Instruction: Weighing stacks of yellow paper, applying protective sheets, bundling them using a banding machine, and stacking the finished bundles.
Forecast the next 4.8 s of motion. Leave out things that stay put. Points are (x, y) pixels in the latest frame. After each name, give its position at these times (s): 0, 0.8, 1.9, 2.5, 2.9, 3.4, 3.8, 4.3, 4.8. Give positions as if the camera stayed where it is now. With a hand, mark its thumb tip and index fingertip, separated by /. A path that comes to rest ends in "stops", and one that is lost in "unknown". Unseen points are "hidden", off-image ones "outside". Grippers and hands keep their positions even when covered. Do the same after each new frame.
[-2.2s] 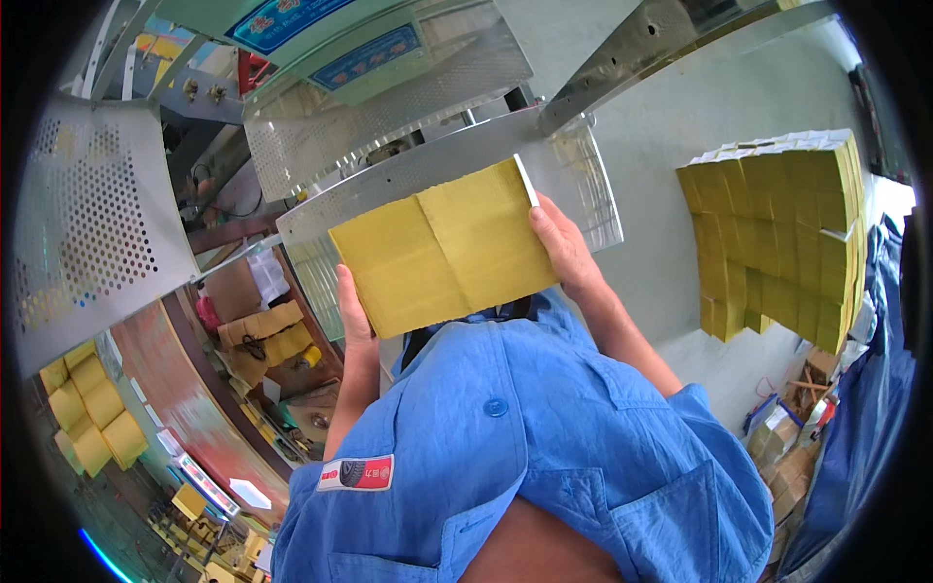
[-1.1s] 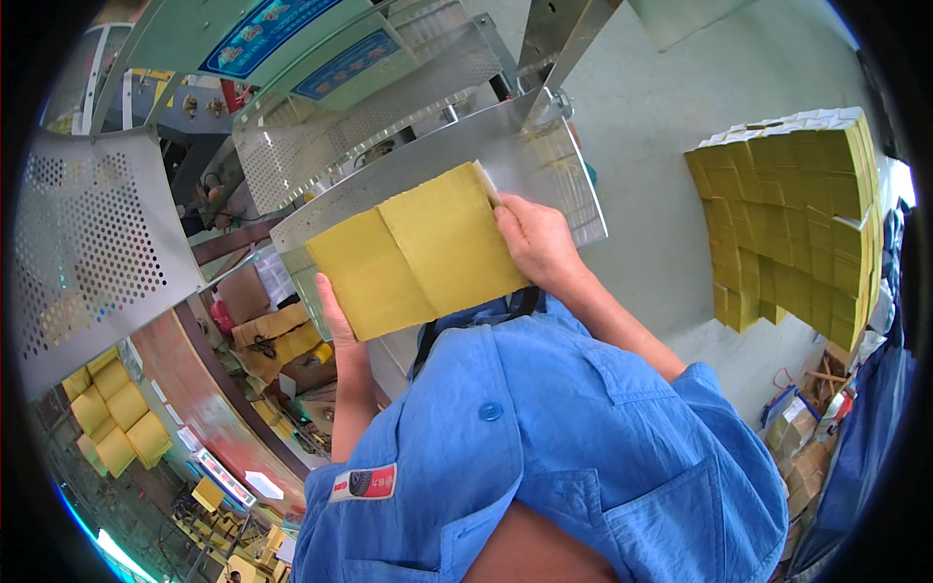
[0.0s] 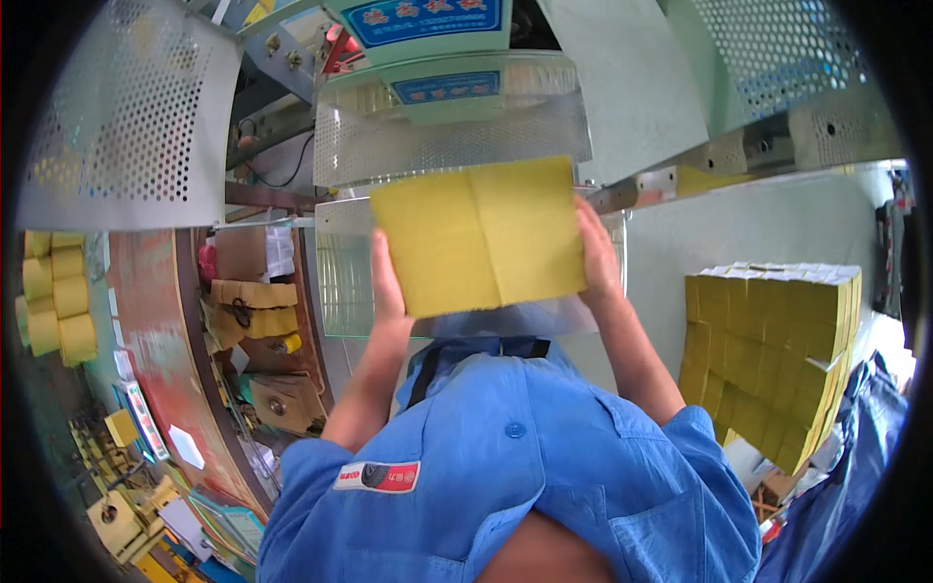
yellow paper bundle with white end sheet: (478, 238) (494, 175) (503, 172) (480, 189) (447, 244) (466, 226) (456, 265) (453, 263) (565, 354)
left hand: (374, 234)/(413, 213) (410, 173)/(420, 155) (442, 167)/(451, 154) (405, 193)/(418, 177) (318, 234)/(345, 239) (370, 214)/(399, 202) (381, 265)/(394, 249) (419, 294)/(424, 249) (534, 340)/(537, 311)
right hand: (577, 212)/(559, 193) (589, 170)/(568, 154) (584, 168)/(589, 157) (563, 185)/(542, 170) (544, 238)/(540, 239) (569, 243)/(559, 209) (542, 293)/(547, 264) (539, 256)/(542, 233) (615, 395)/(613, 372)

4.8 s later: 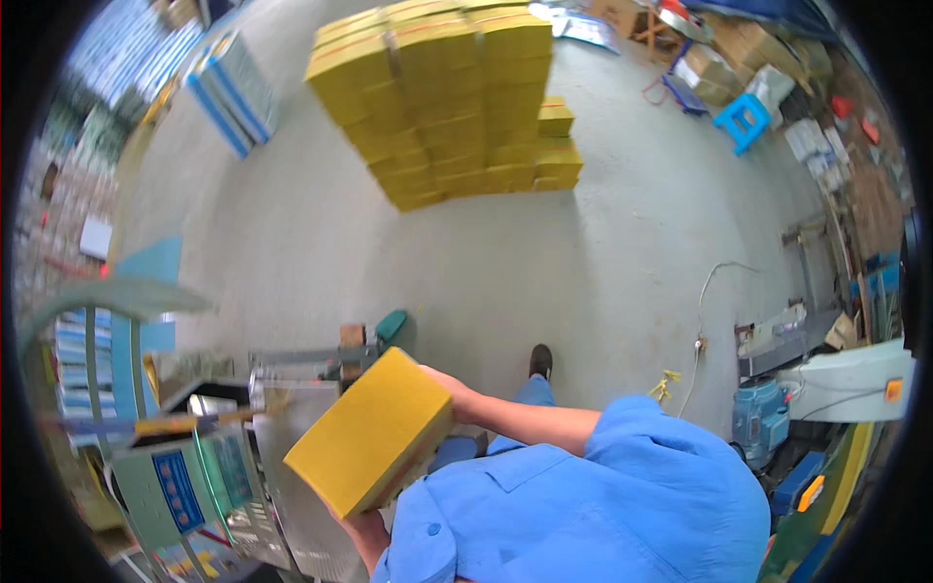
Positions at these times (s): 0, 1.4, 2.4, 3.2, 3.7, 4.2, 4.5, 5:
yellow paper bundle with white end sheet: (370, 433) (583, 150) (557, 153) stops
left hand: (333, 477)/(331, 460) (566, 124)/(555, 137) (598, 57)/(596, 59) (787, 94)/(772, 44) (872, 348)/(882, 375) (840, 264)/(853, 280) (854, 368)/(865, 384) (714, 575)/outside
right hand: (411, 376)/(397, 373) (609, 143)/(601, 156) (587, 89)/(582, 92) (586, 24)/(537, 13) (491, 411)/(399, 506) outside unknown

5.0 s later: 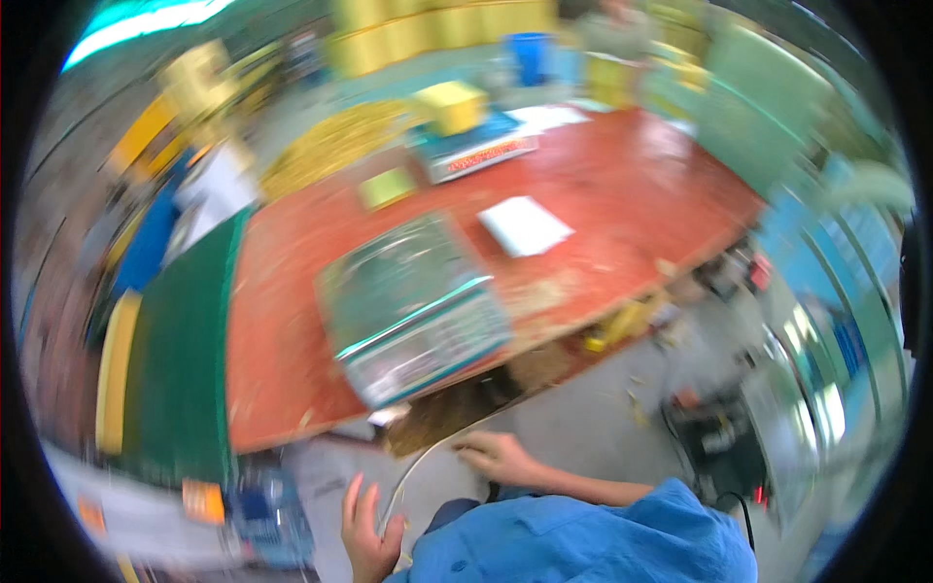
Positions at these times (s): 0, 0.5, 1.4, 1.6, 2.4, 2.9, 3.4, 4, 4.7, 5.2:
left hand: (404, 517)/(374, 486) (564, 508)/(585, 481) (779, 498)/(792, 480) (780, 500)/(790, 481) (775, 509)/(784, 491) (466, 535)/(455, 532) (311, 550)/(311, 545) (241, 519)/(217, 515) (231, 513)/(213, 505) (232, 512)/(215, 502)
right hand: (465, 455)/(458, 445) (605, 555)/(601, 550) (736, 512)/(738, 505) (732, 504)/(736, 495) (667, 565)/(662, 564) (614, 513)/(609, 510) (531, 459)/(525, 457) (314, 503)/(298, 500) (220, 499)/(205, 498) (221, 502)/(210, 498)

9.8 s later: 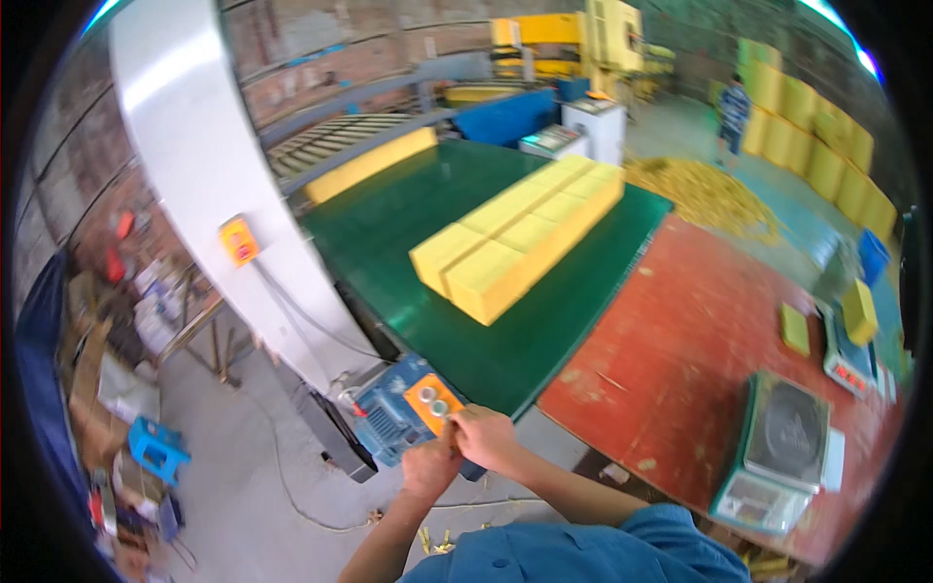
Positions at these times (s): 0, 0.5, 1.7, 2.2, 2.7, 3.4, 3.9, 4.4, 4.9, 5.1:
stack of embossed yellow paper: (485, 280) (485, 280) (485, 280) (485, 280) (485, 280) (666, 379) (656, 397) (670, 450) stops
left hand: (456, 447)/(448, 420) (452, 446)/(443, 418) (455, 436)/(450, 407) (458, 435)/(453, 408) (450, 431)/(448, 402) (610, 374)/(614, 349) (638, 379)/(638, 350) (648, 431)/(658, 398) (646, 430)/(660, 399) (652, 431)/(669, 398)
right hand: (455, 428)/(455, 424) (465, 446)/(455, 422) (559, 578)/(567, 576) outside outside (606, 558)/(603, 557) (590, 534)/(587, 528) (649, 460)/(637, 464) (587, 538)/(585, 537) (582, 528)/(590, 507)

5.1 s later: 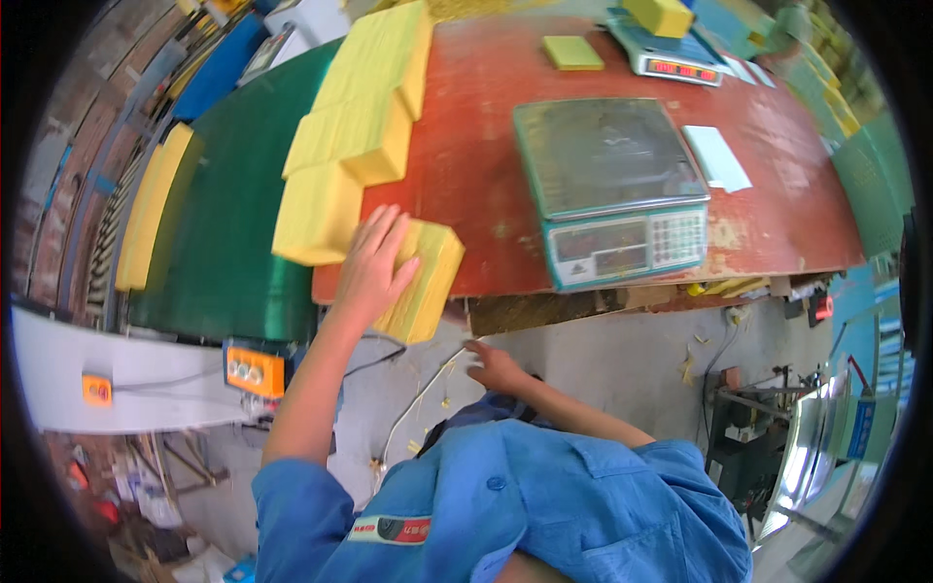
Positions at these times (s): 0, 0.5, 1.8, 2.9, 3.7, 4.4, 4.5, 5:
stack of embossed yellow paper: (417, 280) (413, 269) (625, 138) stops
stack of embossed yellow paper: (375, 138) (375, 138) (372, 144) (454, 267) (417, 307) (582, 74) (586, 77) (591, 83)
left hand: (415, 257)/(407, 215) (367, 268)/(386, 250) (383, 129)/(345, 128) (395, 328)/(397, 320) (396, 331)/(410, 312) (592, 34)/(590, 52) (604, 36)/(597, 56) (611, 41)/(601, 71)
right hand: (471, 372)/(466, 347) (464, 313)/(453, 292) (654, 187)/(638, 156) (465, 262)/(471, 236) (494, 307)/(496, 305) (677, 88)/(651, 82) (675, 95)/(652, 90) (671, 104)/(649, 99)

